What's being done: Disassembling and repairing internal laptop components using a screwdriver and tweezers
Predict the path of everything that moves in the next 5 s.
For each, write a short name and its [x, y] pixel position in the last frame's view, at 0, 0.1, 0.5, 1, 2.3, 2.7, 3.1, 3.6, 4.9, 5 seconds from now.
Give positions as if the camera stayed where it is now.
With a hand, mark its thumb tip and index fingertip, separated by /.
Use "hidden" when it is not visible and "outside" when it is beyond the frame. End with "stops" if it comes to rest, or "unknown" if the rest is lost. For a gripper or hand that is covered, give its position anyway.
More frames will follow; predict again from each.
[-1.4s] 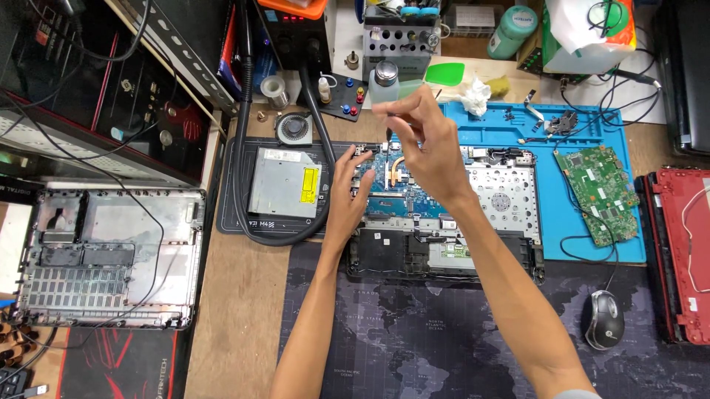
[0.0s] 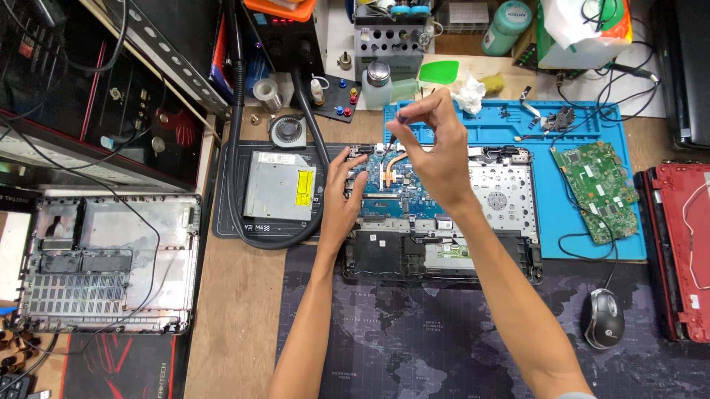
black precision screwdriver: [396, 129] [398, 125] [396, 123] [390, 124] [520, 130] [555, 126] [556, 126] [555, 126] [389, 73] [386, 58]
left hand: [365, 172]/[367, 157] [365, 173]/[367, 158] [365, 173]/[367, 158] [366, 174]/[367, 159] [391, 165]/[387, 164] [401, 107]/[400, 109] [387, 114]/[388, 114] [403, 114]/[405, 115] [361, 158]/[365, 141] [361, 158]/[366, 143]
right hand: [394, 123]/[407, 113] [396, 119]/[406, 109] [391, 124]/[407, 110] [384, 132]/[392, 109] [522, 127]/[561, 118] [558, 124]/[600, 117] [558, 125]/[600, 117] [558, 124]/[601, 118] [395, 84]/[405, 86] [392, 69]/[399, 68]

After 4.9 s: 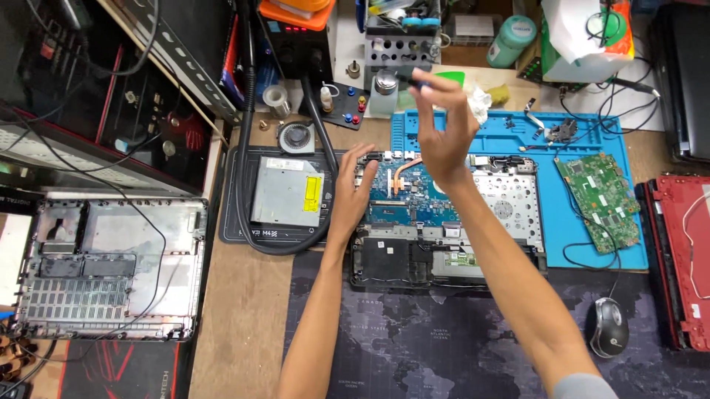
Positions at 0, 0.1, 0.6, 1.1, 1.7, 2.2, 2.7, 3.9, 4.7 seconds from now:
black precision screwdriver: [408, 81] [404, 67] [389, 54] hidden hidden hidden hidden hidden hidden
copper heat pipe heatsink: [415, 162] [415, 162] [415, 162] [415, 162] [421, 160] [422, 167] [389, 136] [330, 136] [330, 136]
left hand: [375, 164]/[377, 147] [374, 164]/[378, 149] [379, 167]/[384, 154] [393, 177]/[392, 158] [386, 171]/[390, 158] [379, 176]/[385, 162] [340, 214]/[338, 202] [338, 213]/[343, 211] [371, 223]/[377, 217]
right hand: [413, 92]/[424, 95] [409, 78]/[417, 76] [392, 62]/[395, 62] [445, 120]/[436, 115] [447, 162]/[448, 153] [456, 172]/[450, 177] [416, 141]/[421, 132] [435, 157]/[432, 143] [525, 219]/[530, 210]

